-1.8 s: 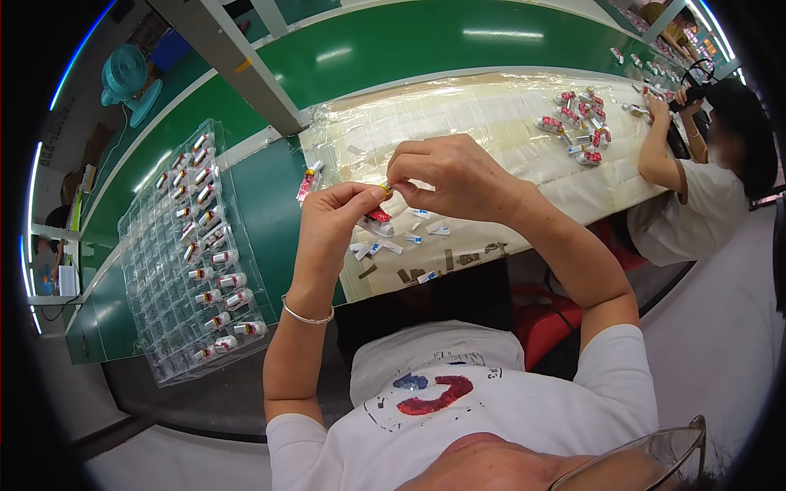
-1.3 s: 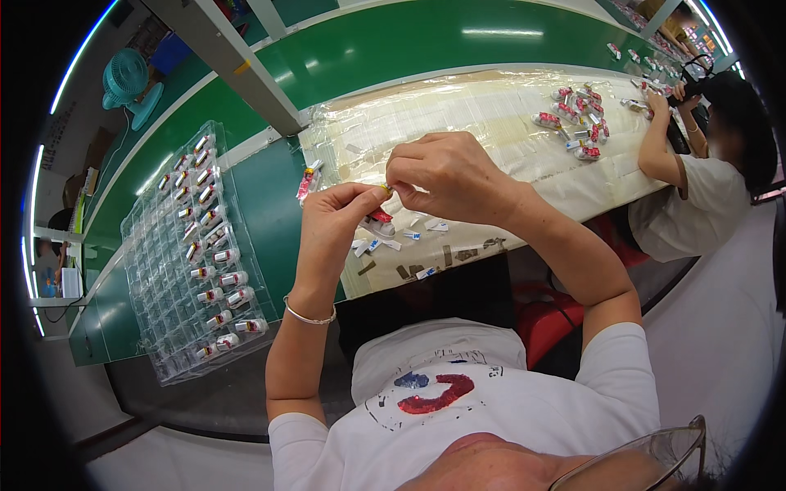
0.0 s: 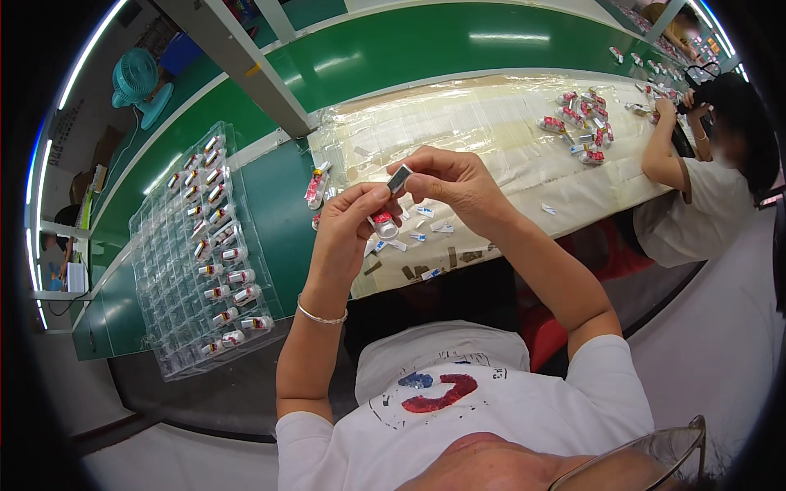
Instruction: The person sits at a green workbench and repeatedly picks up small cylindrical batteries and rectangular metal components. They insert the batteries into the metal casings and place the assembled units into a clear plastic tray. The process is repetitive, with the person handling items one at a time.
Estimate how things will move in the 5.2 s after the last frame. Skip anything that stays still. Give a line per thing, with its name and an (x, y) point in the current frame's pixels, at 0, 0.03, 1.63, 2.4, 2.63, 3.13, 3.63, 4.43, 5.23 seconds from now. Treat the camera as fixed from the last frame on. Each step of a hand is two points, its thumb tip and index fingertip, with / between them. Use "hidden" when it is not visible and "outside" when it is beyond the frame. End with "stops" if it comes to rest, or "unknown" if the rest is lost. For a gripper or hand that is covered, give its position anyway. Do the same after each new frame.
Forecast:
red and white module with battery: (387, 215) (389, 216) (380, 196) (364, 200) (363, 204) (361, 204) (368, 202) (366, 200) (345, 198)
left hand: (377, 190)/(393, 189) (377, 190)/(394, 187) (391, 210)/(379, 180) (368, 214)/(361, 181) (367, 218)/(359, 185) (361, 213)/(357, 183) (342, 215)/(341, 179) (362, 214)/(346, 179) (356, 189)/(359, 171)
right hand: (410, 182)/(395, 174) (408, 181)/(394, 174) (400, 201)/(390, 177) (394, 208)/(379, 183) (392, 214)/(378, 191) (388, 219)/(381, 197) (381, 237)/(377, 188) (379, 217)/(372, 173) (382, 184)/(371, 175)

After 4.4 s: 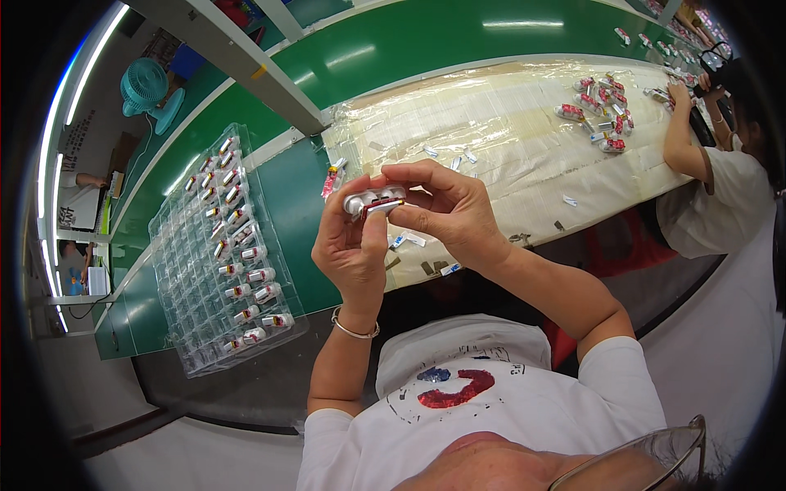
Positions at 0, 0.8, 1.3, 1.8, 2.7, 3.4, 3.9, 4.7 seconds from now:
red and white module with battery: (375, 201) (360, 197) (315, 225) (187, 198) stops
red and white module with battery: (330, 182) (330, 182) (330, 182) (330, 182) (330, 182) (353, 191) (380, 207) (379, 216)
left hand: (376, 212)/(359, 177) (370, 186)/(373, 168) (339, 218)/(336, 192) (189, 200)/(185, 195) (252, 178)/(252, 163) (364, 176)/(370, 169) (380, 177)/(392, 179) (380, 185)/(390, 188)
right hand: (393, 215)/(385, 170) (396, 180)/(386, 171) (368, 205)/(359, 183) (449, 147)/(438, 139) (373, 159)/(363, 149) (381, 172)/(377, 160) (410, 173)/(409, 167) (409, 179)/(410, 176)

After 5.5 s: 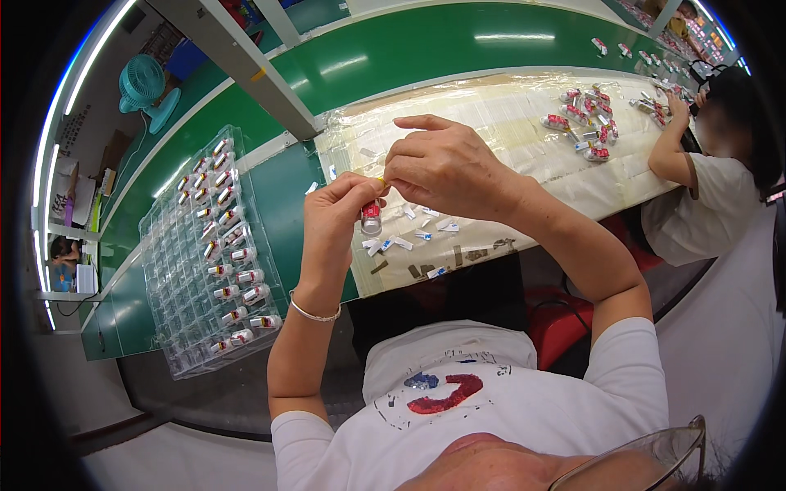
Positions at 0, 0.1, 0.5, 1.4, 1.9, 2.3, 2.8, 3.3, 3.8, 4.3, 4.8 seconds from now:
red and white module with battery: (371, 214) (371, 214) (370, 214) (384, 212) (384, 197) (373, 193) (378, 181) (372, 187) (370, 196) (375, 197) (380, 199)
left hand: (372, 185)/(382, 188) (372, 185)/(382, 188) (370, 183)/(380, 187) (376, 186)/(393, 180) (387, 200)/(389, 172) (382, 204)/(372, 174) (377, 196)/(374, 174) (382, 198)/(370, 171) (385, 203)/(374, 179) (389, 206)/(377, 179) (392, 209)/(381, 174)
right hand: (399, 179)/(403, 179) (399, 180)/(403, 179) (397, 180)/(404, 180) (402, 175)/(388, 166) (407, 172)/(394, 158) (400, 181)/(398, 165) (405, 175)/(399, 164) (396, 185)/(392, 166) (395, 201)/(383, 179) (398, 204)/(390, 182) (403, 209)/(388, 189)

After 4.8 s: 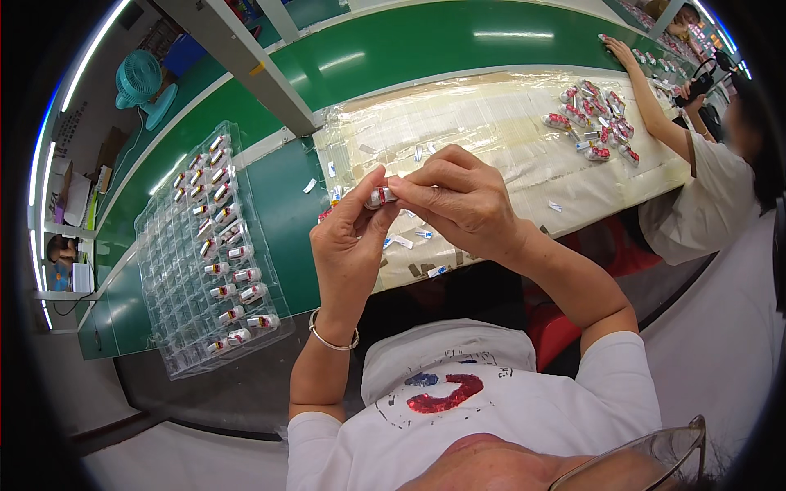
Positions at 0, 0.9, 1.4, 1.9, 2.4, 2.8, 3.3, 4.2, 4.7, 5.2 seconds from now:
red and white module with battery: (381, 196) (389, 193) (391, 188) (384, 170) (381, 176) (386, 178) (390, 187) (243, 198) (173, 207) hidden
left hand: (393, 207)/(382, 171) (379, 212)/(368, 187) (378, 205)/(373, 186) (365, 169)/(370, 159) (351, 169)/(368, 160) (367, 179)/(370, 161) (397, 201)/(385, 176) (267, 197)/(258, 184) (185, 209)/(183, 204) (172, 218)/(166, 205)
right hand: (405, 207)/(390, 187) (403, 213)/(394, 169) (399, 202)/(390, 172) (398, 172)/(386, 155) (403, 170)/(389, 156) (403, 171)/(390, 162) (411, 193)/(404, 174) (372, 194)/(359, 165) (443, 146)/(434, 138) (554, 110)/(556, 97)

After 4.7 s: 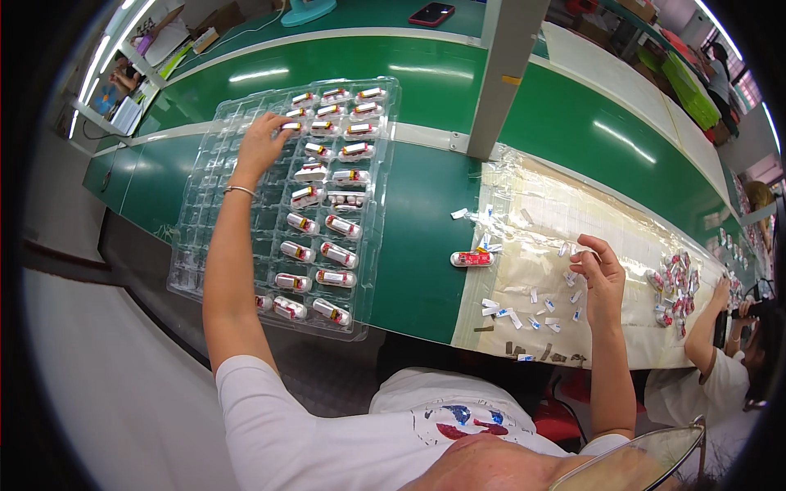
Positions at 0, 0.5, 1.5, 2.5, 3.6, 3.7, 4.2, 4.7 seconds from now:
red and white module with battery: (290, 126) hidden hidden (307, 139) stops
red and white module with battery: hidden hidden hidden (602, 254) (525, 310) (526, 310) (530, 307) (529, 303)
bunch of red and white battery modules: (673, 290) (681, 287) (620, 240) (562, 210) (543, 204) stops
left hand: (287, 131)/(286, 123) (262, 129)/(263, 111) (605, 335)/(634, 268) (582, 286)/(596, 227) (532, 286)/(536, 277) (532, 289)/(537, 280) (535, 285)/(540, 276) (527, 278)/(533, 271)
right hand: (583, 253)/(577, 239) (658, 265)/(665, 255) (620, 240)/(632, 226) (618, 262)/(617, 245) (554, 299)/(559, 298) (554, 300)/(557, 301) (553, 295)/(559, 295) (556, 291)/(559, 293)

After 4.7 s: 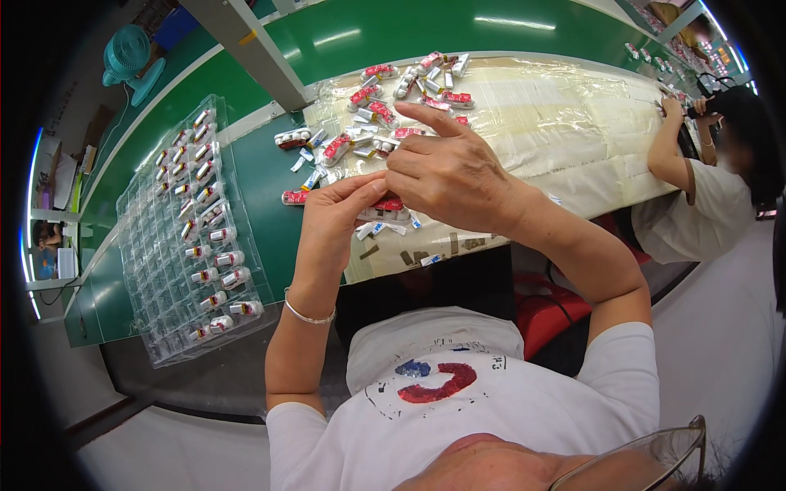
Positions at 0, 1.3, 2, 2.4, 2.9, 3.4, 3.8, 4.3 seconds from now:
red and white module with battery: (388, 206) (372, 175) (366, 192) (367, 196) (367, 205) (379, 202) (386, 190) (372, 176)
left hand: (374, 184)/(385, 174) (364, 188)/(364, 163) (374, 207)/(362, 176) (374, 207)/(363, 177) (377, 220)/(361, 189) (371, 224)/(357, 192) (374, 210)/(368, 184) (332, 165)/(360, 159)
right hand: (406, 179)/(406, 179) (396, 183)/(383, 154) (390, 199)/(378, 179) (391, 204)/(380, 184) (394, 211)/(371, 190) (396, 224)/(385, 170) (396, 205)/(386, 167) (394, 161)/(380, 155)

